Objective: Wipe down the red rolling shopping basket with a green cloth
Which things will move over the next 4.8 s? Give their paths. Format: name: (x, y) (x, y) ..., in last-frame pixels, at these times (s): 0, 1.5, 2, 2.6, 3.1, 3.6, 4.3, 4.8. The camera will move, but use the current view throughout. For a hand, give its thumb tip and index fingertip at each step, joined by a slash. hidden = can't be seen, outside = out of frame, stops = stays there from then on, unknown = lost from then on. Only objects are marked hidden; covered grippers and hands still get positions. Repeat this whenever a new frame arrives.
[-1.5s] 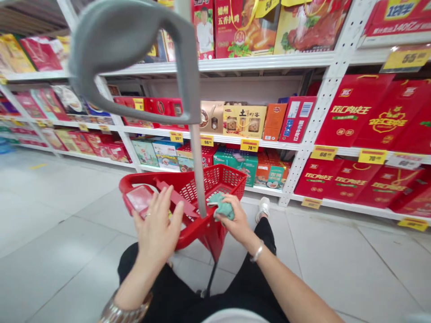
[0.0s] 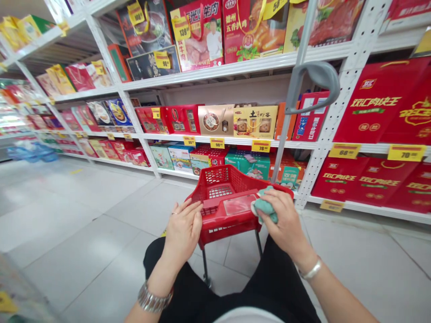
red rolling shopping basket: (226, 197) (217, 199) (216, 199) (222, 198) (229, 195) (228, 199) (207, 209) (207, 207)
green cloth: (264, 206) (227, 214) (262, 196) (240, 215) (269, 201) (273, 191) (248, 216) (261, 222)
left hand: (197, 212)/(206, 206) (189, 225)/(196, 217) (187, 222)/(194, 216) (214, 236)/(223, 213) (241, 225)/(244, 206) (216, 230)/(222, 240) (159, 216)/(157, 208) (156, 209)/(162, 194)
right hand: (261, 208)/(258, 198) (219, 228)/(219, 213) (258, 195)/(257, 191) (236, 234)/(229, 225) (261, 210)/(257, 204) (268, 193)/(267, 189) (241, 214)/(242, 214) (260, 222)/(258, 213)

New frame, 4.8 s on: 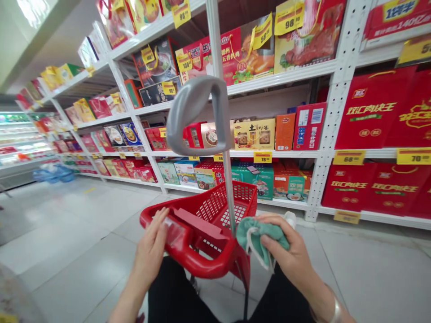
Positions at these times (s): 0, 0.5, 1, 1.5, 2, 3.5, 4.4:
red rolling shopping basket: (209, 223) (224, 227) (227, 230) (225, 222) (217, 215) (216, 212) (218, 223)
green cloth: (260, 238) (220, 249) (270, 237) (273, 234) (250, 248) (216, 257) (243, 243)
left hand: (161, 226)/(167, 211) (187, 248)/(186, 222) (158, 215)/(167, 210) (176, 213)/(158, 208) (226, 229)/(203, 220) (210, 235)/(194, 225) (194, 238)/(190, 222)
right hand: (259, 237)/(257, 228) (216, 253)/(213, 240) (267, 237)/(265, 229) (269, 229)/(269, 228) (250, 249)/(247, 242) (226, 266)/(214, 247) (247, 251)/(240, 236)

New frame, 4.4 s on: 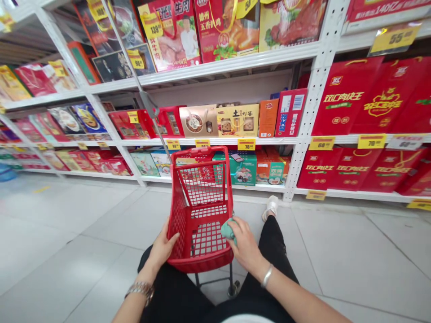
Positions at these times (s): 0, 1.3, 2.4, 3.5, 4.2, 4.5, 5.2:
red rolling shopping basket: (202, 214) (206, 217) (211, 201) (204, 209) (195, 201) (189, 208) (189, 209)
green cloth: (228, 231) (233, 223) (241, 187) (257, 174) (213, 208) (233, 199) (235, 168)
left hand: (177, 231)/(172, 215) (181, 245)/(165, 239) (181, 219)/(175, 213) unknown
right hand: (232, 237)/(225, 224) (211, 241)/(216, 238) (225, 192)/(227, 193) (250, 179)/(251, 179) (219, 210)/(213, 209) (238, 198)/(231, 196) (232, 171)/(230, 170)

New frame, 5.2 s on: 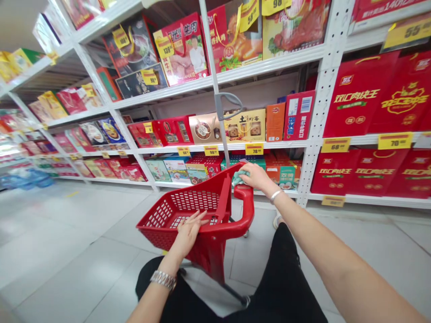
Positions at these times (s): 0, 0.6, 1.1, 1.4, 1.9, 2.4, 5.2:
red rolling shopping basket: (199, 214) (192, 215) (201, 216) (210, 211) (217, 211) (217, 213) (211, 225)
green cloth: (242, 173) (232, 176) (229, 206) (227, 230) (223, 244) (250, 244) (237, 234)
left hand: (199, 220)/(210, 222) (175, 223)/(186, 224) (176, 244)/(181, 229) (177, 238)/(179, 222) (176, 217)/(179, 208) (165, 209)/(176, 204) (153, 196)/(139, 211)
right hand: (240, 176)/(237, 175) (232, 177)/(233, 178) (231, 204)/(236, 209) (232, 227)/(234, 230) (229, 245)/(226, 244) (259, 247)/(250, 242) (244, 236)/(236, 229)

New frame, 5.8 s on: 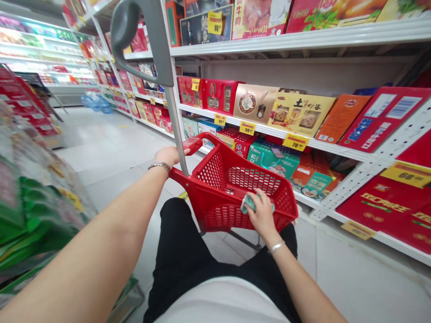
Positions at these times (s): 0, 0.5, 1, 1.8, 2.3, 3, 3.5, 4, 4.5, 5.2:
green cloth: (250, 203) (217, 196) (281, 219) (252, 225) (267, 229) (231, 228) (228, 231) (251, 226) (242, 230) (251, 202)
right hand: (248, 204)/(246, 195) (222, 206)/(217, 190) (283, 221)/(280, 208) (261, 234)/(251, 215) (273, 237)/(266, 220) (243, 236)/(228, 223) (238, 238)/(225, 225) (261, 233)/(246, 222) (253, 231)/(245, 230) (257, 204)/(246, 201)

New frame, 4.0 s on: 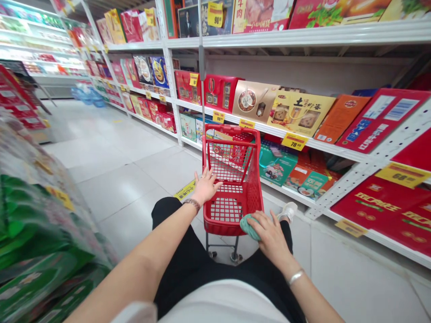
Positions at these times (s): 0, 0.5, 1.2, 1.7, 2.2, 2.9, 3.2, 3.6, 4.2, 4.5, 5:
red rolling shopping basket: (231, 181) (232, 182) (233, 187) (244, 182) (250, 193) (251, 192) (249, 190) (240, 188) (233, 191) (231, 190) (230, 188)
green cloth: (250, 226) (241, 230) (251, 202) (234, 198) (270, 198) (214, 207) (216, 206) (270, 191) (266, 204) (305, 207) (247, 197)
left hand: (221, 181)/(218, 176) (222, 207)/(216, 191) (211, 203)/(203, 187) (214, 193)/(209, 182) (204, 189)/(201, 180) (203, 189)/(201, 183) (199, 190)/(199, 185) (194, 182)/(192, 176) (212, 180)/(209, 173) (210, 179)/(210, 174) (213, 182)/(211, 179)
right hand: (260, 232)/(245, 222) (252, 231)/(244, 229) (257, 204)/(245, 200) (242, 202)/(235, 199) (280, 205)/(266, 191) (218, 209)/(211, 201) (224, 209)/(217, 203) (280, 196)/(270, 191) (278, 213)/(261, 197) (308, 208)/(295, 196) (255, 203)/(245, 199)

